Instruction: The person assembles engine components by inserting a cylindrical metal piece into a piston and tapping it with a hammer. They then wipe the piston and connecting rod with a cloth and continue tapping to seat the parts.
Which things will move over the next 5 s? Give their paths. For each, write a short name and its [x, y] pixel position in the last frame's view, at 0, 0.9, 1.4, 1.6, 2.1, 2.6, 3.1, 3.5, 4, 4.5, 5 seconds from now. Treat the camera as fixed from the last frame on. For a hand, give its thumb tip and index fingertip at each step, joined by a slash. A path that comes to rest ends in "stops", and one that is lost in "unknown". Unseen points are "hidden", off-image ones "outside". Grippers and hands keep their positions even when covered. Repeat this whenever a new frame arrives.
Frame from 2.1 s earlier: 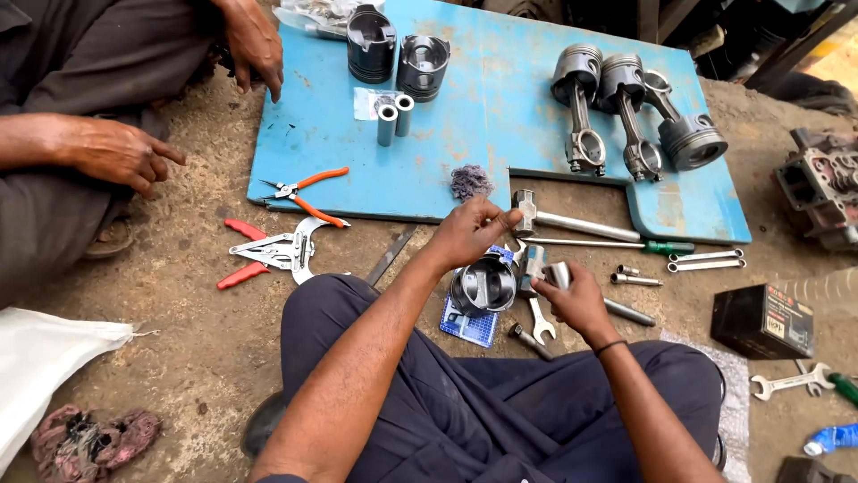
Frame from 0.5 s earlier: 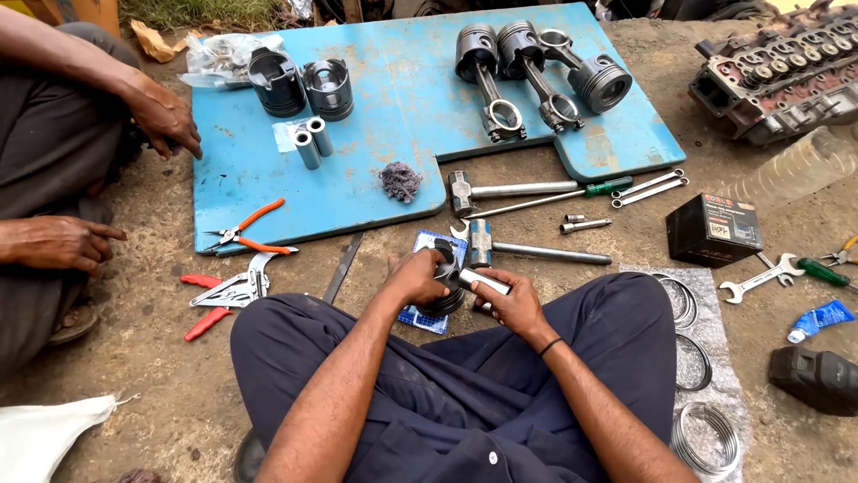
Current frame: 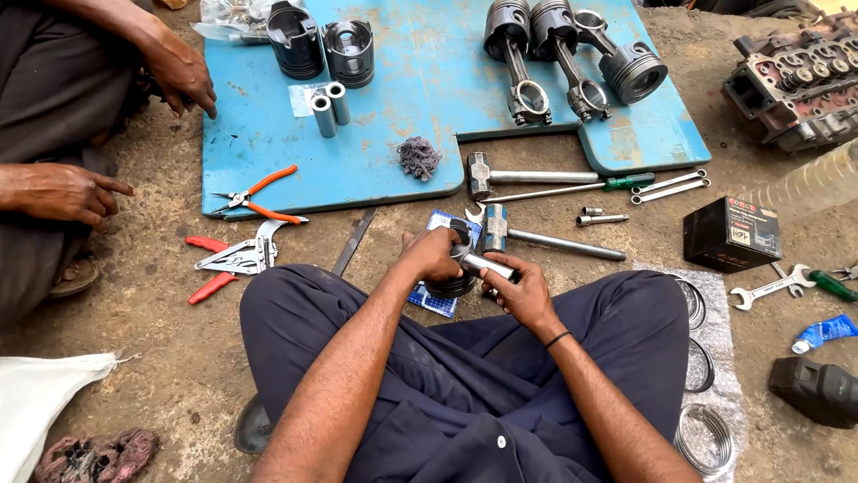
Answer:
cylindrical steel piston pin: [487, 267] [459, 247] [457, 240] [455, 239] [457, 247] [459, 255] [463, 254] [462, 248] [456, 251] [452, 251] [468, 253]
left hand: [460, 277]/[458, 248] [453, 228]/[439, 247] [442, 226]/[434, 236] [441, 225]/[431, 237] [452, 239]/[443, 250] [459, 230]/[445, 240] [458, 232]/[447, 247] [455, 226]/[439, 236] [449, 222]/[439, 236] [446, 222]/[435, 232] [446, 220]/[429, 234]
right hand: [484, 272]/[485, 257] [458, 254]/[462, 238] [456, 245]/[466, 230] [454, 242]/[465, 230] [463, 275]/[458, 241] [479, 266]/[477, 255] [481, 262]/[472, 250] [473, 267]/[472, 248] [458, 272]/[465, 249] [444, 269]/[456, 245] [485, 214]/[470, 225]

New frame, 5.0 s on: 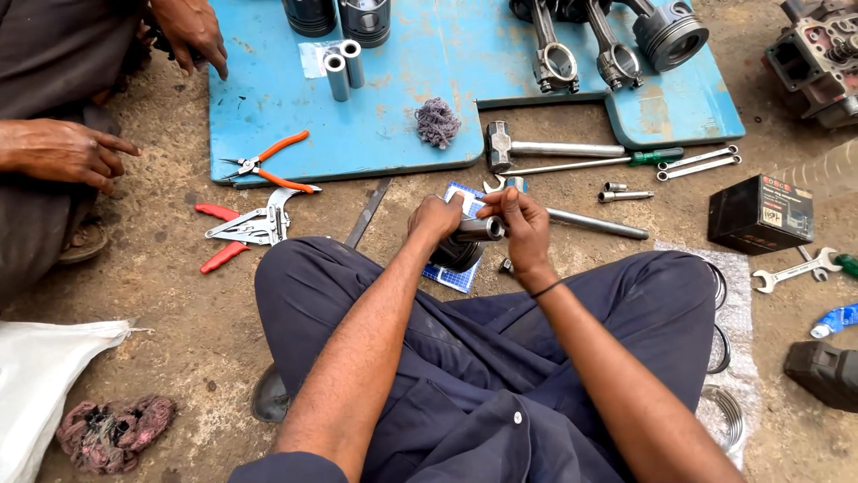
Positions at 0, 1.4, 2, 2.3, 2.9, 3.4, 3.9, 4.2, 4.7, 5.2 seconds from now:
dark metal piston: [456, 248] [463, 202] [457, 201] [455, 200] [479, 205] [479, 205] [482, 214] [480, 220] [481, 215] [475, 212]
cylindrical steel piston pin: [480, 229] [455, 183] [453, 189] [459, 190] [494, 195] [492, 194] [482, 202] stops
hammer with blue-painted head: [515, 192] [510, 204] [511, 183] [519, 167] [546, 168] [543, 184] [514, 191] [502, 190] [502, 181] [515, 177]
left hand: [460, 194]/[440, 208] [421, 176]/[435, 188] [416, 180]/[428, 192] [419, 178]/[425, 194] [442, 174]/[450, 194] [441, 176]/[453, 196] [443, 181]/[458, 198] [447, 188]/[462, 201] [444, 182]/[458, 200] [443, 183]/[448, 199]
right hand: [505, 191]/[487, 201] [503, 205]/[517, 187] [530, 191]/[541, 188] [521, 194]/[521, 210] [517, 205]/[507, 197] [529, 215]/[512, 212] [505, 225]/[506, 207] [498, 225]/[500, 209] [506, 213]/[507, 195] [514, 220]/[511, 203]

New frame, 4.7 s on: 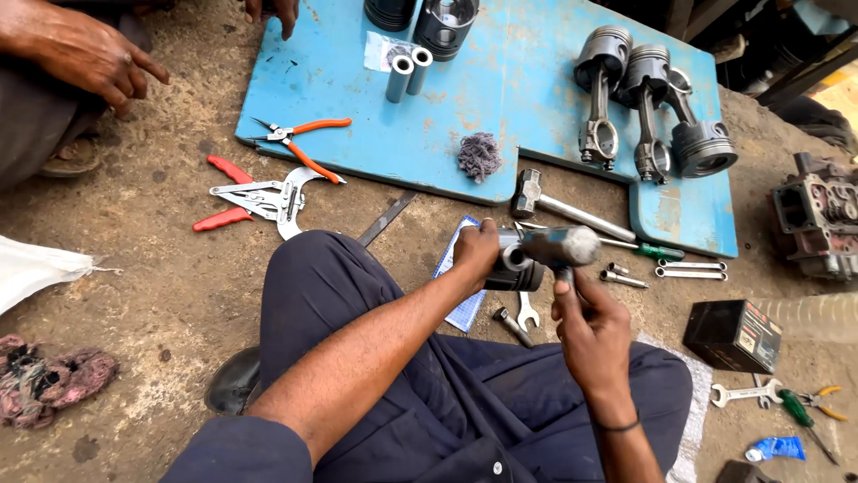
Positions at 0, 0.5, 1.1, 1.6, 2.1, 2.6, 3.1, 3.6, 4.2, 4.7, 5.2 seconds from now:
dark metal piston: [512, 264] [506, 260] [513, 274] [502, 276] [496, 256] [526, 285] [508, 270] [497, 263] [483, 298] [489, 291] [476, 274]
cylindrical steel piston pin: [515, 256] [512, 252] [511, 254] [521, 272] [541, 279] [562, 295] [535, 287] hidden hidden [521, 301] [529, 286]
hammer with blue-painted head: [560, 247] [582, 253] [553, 255] [579, 248] [556, 248] [555, 248] [549, 243] stops
left hand: [488, 221]/[491, 241] [484, 220]/[481, 236] [494, 224]/[489, 243] [495, 229]/[485, 250] [513, 247]/[485, 262] [526, 244]/[490, 274] [516, 232]/[488, 227] [498, 224]/[496, 229] [481, 228]/[481, 228] [484, 232]/[478, 222] [442, 142]/[482, 160]
right hand: [566, 286]/[567, 266] [576, 297]/[572, 277] [557, 294]/[560, 276] [583, 281]/[585, 266] [566, 279]/[567, 259] [553, 283]/[558, 259] [531, 311]/[528, 275] [517, 304]/[519, 290] [514, 326]/[515, 305] [515, 331]/[518, 315] [509, 281]/[508, 253]

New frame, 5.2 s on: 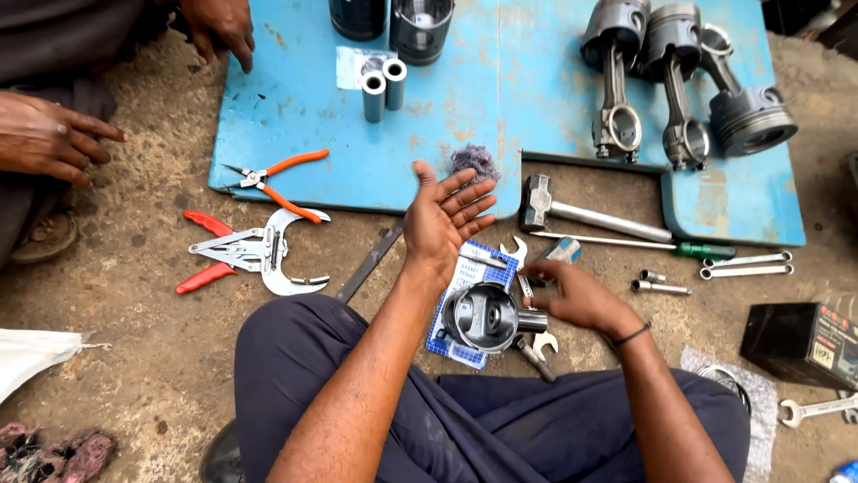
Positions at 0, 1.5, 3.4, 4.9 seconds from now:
grey-purple wad of cloth: [473, 164] [512, 131] hidden [429, 319]
left hand: [424, 170]/[476, 176] [369, 170]/[443, 141] outside/[29, 481] outside
right hand: [525, 296]/[522, 265] [506, 116]/[501, 112] [445, 239]/[441, 245] [436, 325]/[441, 324]

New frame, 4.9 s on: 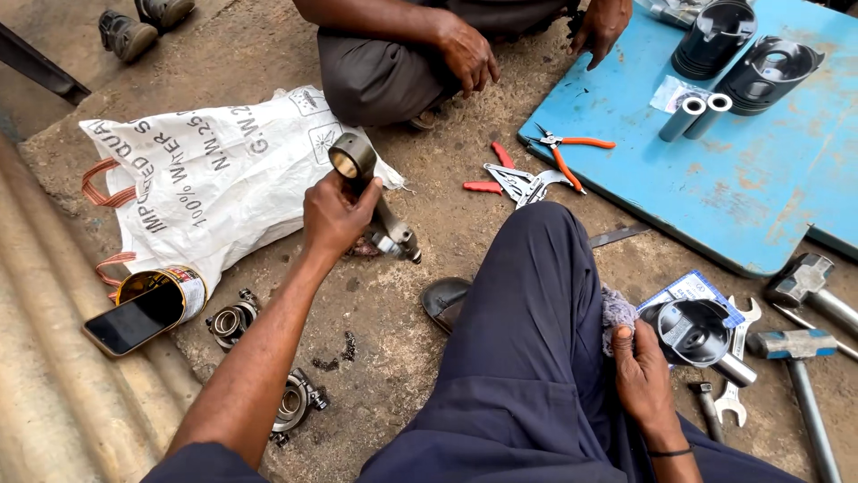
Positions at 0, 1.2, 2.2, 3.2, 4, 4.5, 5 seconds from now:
grey-purple wad of cloth: [617, 317] [419, 166] [425, 182] hidden [425, 162] [423, 170] [424, 173]
steel connecting rod: [377, 204] [399, 195] [403, 177] [420, 168] [452, 172] [433, 142] [432, 149]
left hand: [376, 189]/[364, 186] [406, 227]/[363, 163] [410, 207]/[389, 153] [422, 139]/[396, 137] [421, 106]/[403, 133] [423, 106]/[411, 139] [425, 106]/[415, 137]
right hand: [618, 327]/[618, 336] [422, 176]/[421, 159] [429, 190]/[429, 172] [467, 207]/[466, 201] [425, 165]/[431, 145] [444, 174]/[443, 158] [442, 178]/[440, 168]

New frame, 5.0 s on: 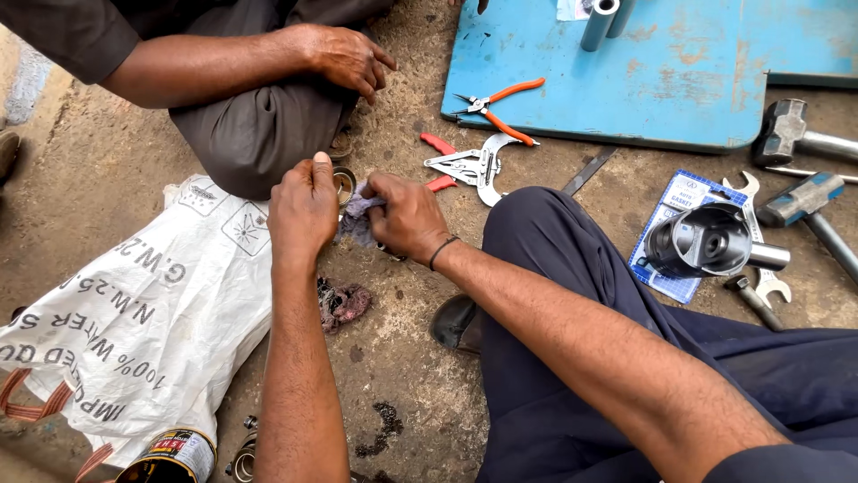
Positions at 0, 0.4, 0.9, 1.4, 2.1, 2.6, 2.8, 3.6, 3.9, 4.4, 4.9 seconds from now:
grey-purple wad of cloth: [359, 215] [415, 271] [341, 174] [367, 195] [310, 192] [315, 229] [320, 216] [361, 158] [379, 105] [674, 179] [854, 153]
steel connecting rod: [354, 201] [367, 211] [362, 227] [376, 227] [378, 232] [380, 226] [380, 223] [383, 213] [368, 217] [363, 219] [556, 89]
left hand: [323, 152]/[331, 185] [323, 153]/[331, 160] [304, 169]/[321, 146] [321, 184]/[302, 168] [313, 190]/[289, 174] [297, 215]/[347, 177] [292, 220]/[342, 178] [299, 214]/[345, 175] [315, 220]/[325, 178] [343, 167]/[349, 174] [440, 63]/[494, 77]
right hand: [381, 210]/[374, 201] [402, 234]/[403, 228] [380, 216]/[359, 201] [340, 206]/[356, 227] [364, 213]/[359, 191] [336, 250]/[317, 225] [339, 237]/[323, 209] [364, 159]/[358, 160] [378, 110]/[381, 96] [691, 166]/[676, 135] outside

